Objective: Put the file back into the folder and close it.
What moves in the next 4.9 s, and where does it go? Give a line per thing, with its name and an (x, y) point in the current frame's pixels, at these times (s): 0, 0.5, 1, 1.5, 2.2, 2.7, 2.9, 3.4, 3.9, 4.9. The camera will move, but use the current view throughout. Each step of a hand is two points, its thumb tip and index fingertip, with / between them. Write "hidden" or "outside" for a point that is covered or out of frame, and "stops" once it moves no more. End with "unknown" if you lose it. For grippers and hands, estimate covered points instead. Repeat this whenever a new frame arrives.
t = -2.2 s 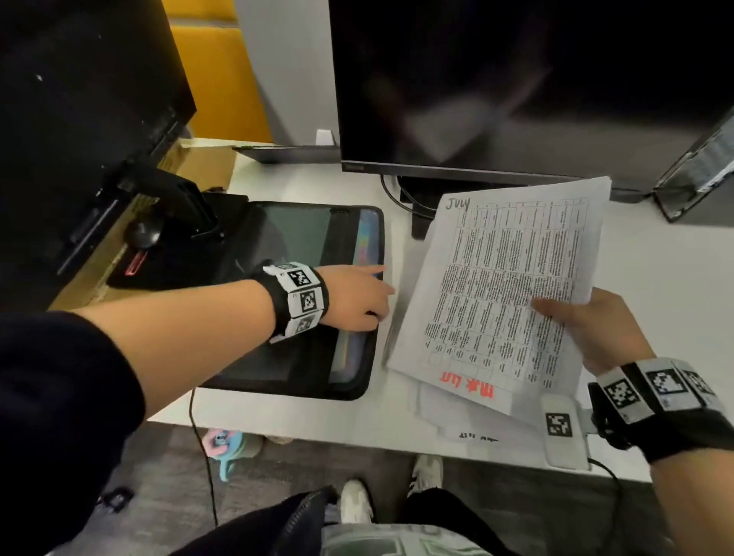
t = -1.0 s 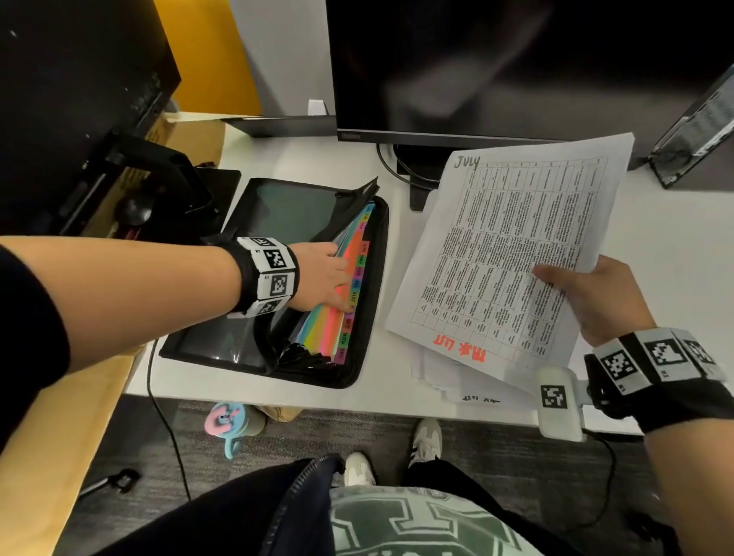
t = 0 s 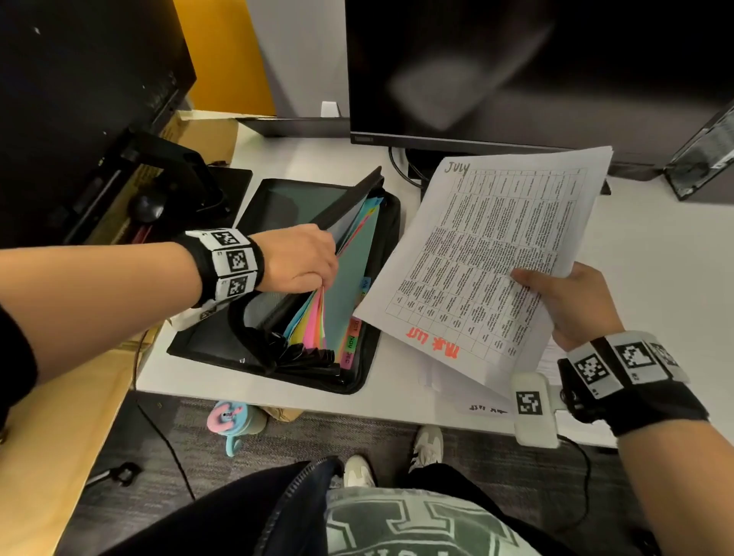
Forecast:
black accordion folder with colored tabs: (298, 300) (287, 302) (298, 316) (308, 307) (312, 299) (318, 306) (307, 230) (309, 252) stops
papers labeled July: (484, 266) (416, 297) (376, 274) (361, 276) (344, 286) (340, 307) hidden hidden hidden hidden
papers labeled August: hidden (462, 207) (462, 207) (462, 207) (462, 207) (462, 207) (462, 207) (462, 207) (468, 226) (483, 208)
paper stack with December on top: (482, 401) (482, 401) (482, 401) (482, 401) (482, 401) (482, 401) (482, 401) (482, 401) (505, 341) (485, 349)
left hand: (328, 275)/(326, 292) (338, 268)/(319, 283) (355, 258)/(325, 271) (362, 250)/(337, 263) (345, 242)/(323, 257) (354, 250)/(339, 260) (372, 266)/(358, 276) (422, 270)/(408, 285) (428, 243)/(424, 236) (456, 242)/(441, 213)
right hand: (513, 269)/(520, 254) (437, 300)/(445, 289) (378, 274)/(385, 265) (359, 257)/(361, 254) (342, 256)/(341, 236) (361, 257)/(363, 234) (467, 251)/(464, 244) (501, 278)/(502, 223) (525, 268)/(512, 266) (510, 223)/(518, 181)

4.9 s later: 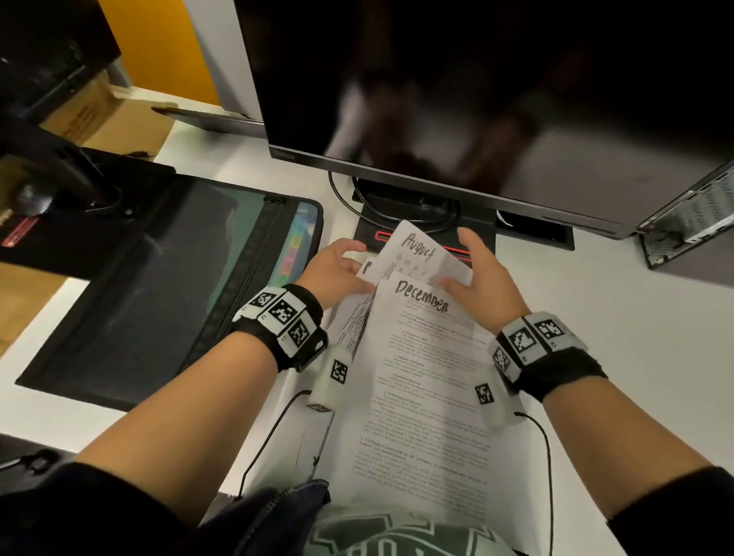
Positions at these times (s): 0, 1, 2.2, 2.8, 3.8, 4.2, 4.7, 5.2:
black accordion folder with colored tabs: (189, 287) (189, 287) (189, 287) (189, 287) (166, 333) (164, 344) (167, 349) (169, 355)
papers labeled August: (411, 254) (390, 259) (261, 171) (313, 280) (437, 304) (428, 310) (427, 310) (414, 304)
left hand: (373, 289)/(366, 251) (373, 268)/(372, 275) (135, 47)/(163, 39) (216, 203)/(231, 197) (226, 315)/(263, 312) (207, 331)/(259, 342) (213, 343)/(254, 347) (214, 346)/(264, 356)
right hand: (437, 278)/(456, 229) (420, 265)/(409, 261) (407, 264)/(424, 242) (357, 316)/(363, 294) (459, 353)/(464, 340) (452, 357)/(459, 345) (453, 359)/(458, 349) (440, 353)/(447, 336)

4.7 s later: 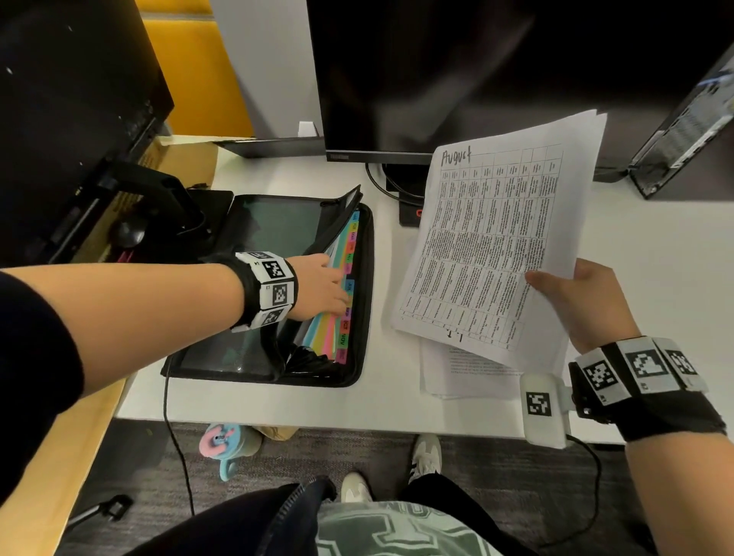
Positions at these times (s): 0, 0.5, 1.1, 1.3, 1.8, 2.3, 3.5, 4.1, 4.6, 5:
black accordion folder with colored tabs: (281, 327) (283, 331) (280, 321) (280, 323) (273, 307) (269, 315) (285, 322) (289, 318) (283, 261) (283, 272)
papers labeled August: (495, 243) (485, 240) (487, 242) (481, 244) (420, 266) (384, 284) (335, 301) (320, 315) hidden hidden
left hand: (319, 313)/(349, 314) (320, 315)/(358, 320) (311, 304)/(341, 317) (308, 299)/(327, 310) (305, 280)/(312, 289) (316, 283)/(314, 295) (326, 269)/(319, 279) (321, 263)/(316, 272) (363, 295)/(352, 302) (405, 271)/(390, 281)
right hand: (530, 269)/(529, 264) (519, 267)/(519, 256) (521, 268)/(523, 257) (512, 269)/(514, 258) (447, 285)/(448, 276) (412, 298)/(413, 288) (326, 285)/(324, 280) (313, 301)/(315, 278) (477, 284)/(479, 252) (496, 293)/(488, 250)

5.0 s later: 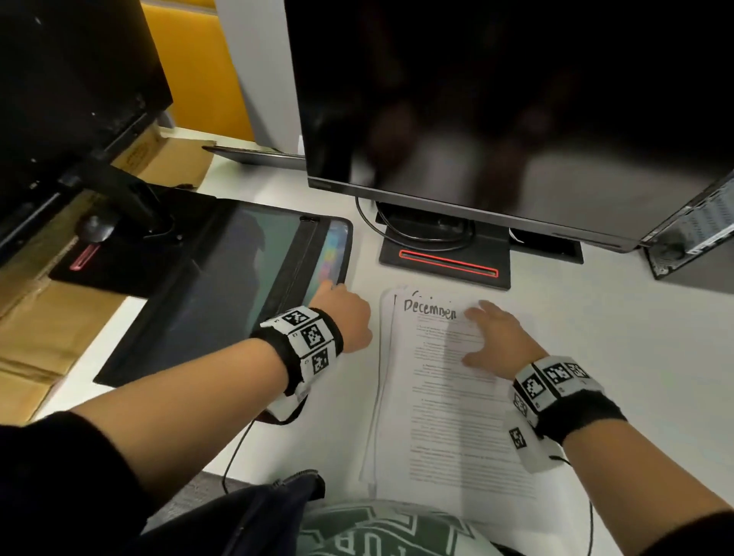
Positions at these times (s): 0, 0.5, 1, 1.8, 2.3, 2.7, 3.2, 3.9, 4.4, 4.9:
papers labeled September: hidden hidden (446, 311) (451, 313) (446, 314) (450, 317) (439, 299) (324, 281) (324, 284) (338, 367)
paper stack with December on top: (459, 407) (459, 407) (461, 416) (466, 412) (470, 418) (468, 417) (472, 413) (461, 392) (342, 528) (342, 528)
left hand: (365, 321)/(344, 330) (391, 309)/(405, 307) (402, 298)/(403, 288) (432, 318)/(438, 312) (411, 307)/(406, 296) (424, 286)/(426, 309) (411, 310)/(407, 300) (284, 234)/(278, 219) (266, 219)/(270, 213) (263, 266)/(293, 286)
right hand: (462, 360)/(466, 309) (463, 364)/(454, 298) (469, 346)/(458, 335) (473, 341)/(458, 339) (482, 347)/(458, 341) (479, 345)/(468, 342) (476, 336)/(471, 339) (466, 321)/(466, 313) (392, 275)/(405, 283) (398, 355)/(408, 341)

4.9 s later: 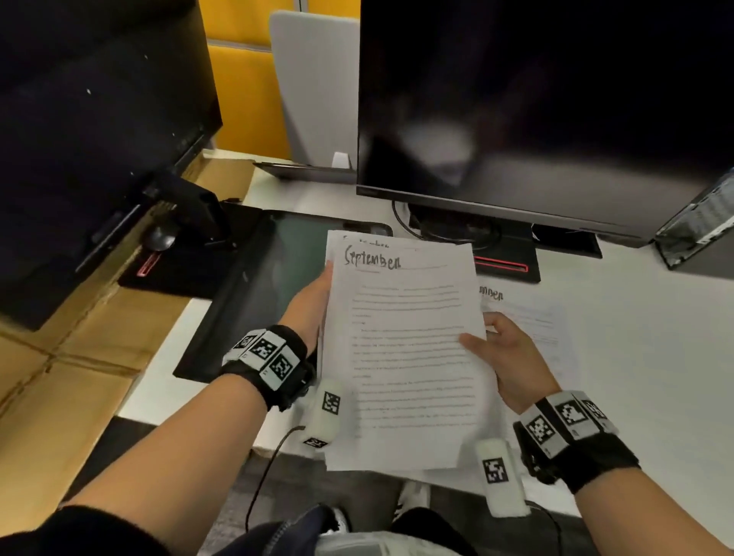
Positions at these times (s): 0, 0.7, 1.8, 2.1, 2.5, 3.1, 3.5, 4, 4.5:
black accordion folder with colored tabs: (275, 287) (275, 287) (295, 347) (292, 348) (293, 351) (294, 345) (293, 329) (281, 329) (286, 346)
papers labeled September: (404, 350) (475, 330) (511, 321) (508, 319) (508, 321) (514, 323) (474, 316) (414, 314) (377, 323)
left hand: (338, 259)/(360, 278) (358, 298)/(370, 296) (319, 334)/(363, 343) (321, 342)/(360, 353) (324, 343)/(363, 350) (322, 329)/(345, 337) (321, 306)/(318, 316) (331, 305)/(325, 322) (340, 317)/(316, 326)
right hand: (460, 336)/(466, 324) (499, 349)/(502, 344) (538, 342)/(540, 335) (534, 340)/(537, 333) (535, 343)/(539, 336) (541, 344)/(545, 338) (498, 336)/(506, 332) (435, 325)/(440, 324) (381, 327)/(390, 319)

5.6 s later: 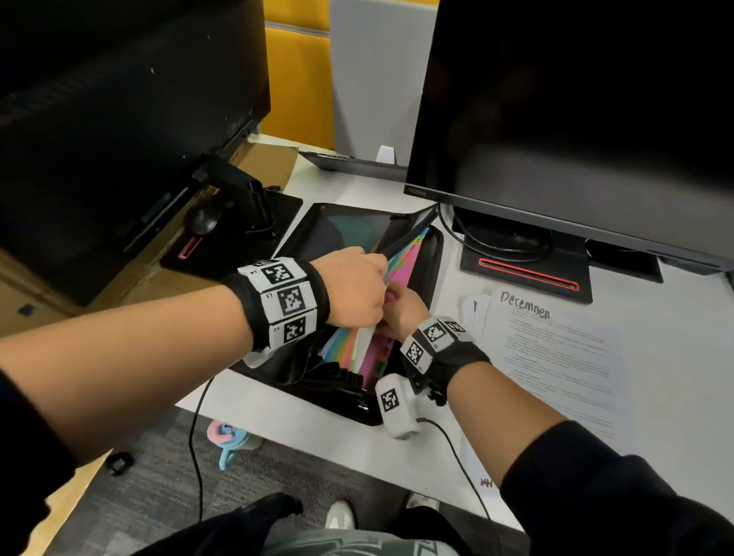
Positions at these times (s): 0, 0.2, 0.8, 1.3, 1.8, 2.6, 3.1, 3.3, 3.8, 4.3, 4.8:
black accordion folder with colored tabs: (338, 335) (349, 338) (344, 288) stops
paper stack with December on top: (550, 373) (550, 373) (550, 373) (550, 373) (590, 401) (591, 397) (586, 400) (581, 399) (591, 393) (594, 397) (605, 395)
left hand: (379, 308)/(365, 313) (391, 312)/(376, 315) (456, 335)/(438, 344) (477, 326)/(467, 303) (473, 304)/(473, 294) (487, 316)/(501, 312) (473, 308)/(479, 299) (484, 328)/(475, 307) (505, 313)/(502, 314) (487, 328)/(507, 330) (508, 325)/(492, 323)
right hand: (370, 310)/(369, 295) (432, 312)/(434, 301) (546, 368)/(557, 332) (550, 361)/(547, 313) (550, 352)/(536, 321) (554, 351)/(544, 349) (555, 360)/(542, 357) (556, 364)/(544, 359) (554, 351)/(540, 344) (562, 354)/(545, 346) (563, 349)/(546, 344)

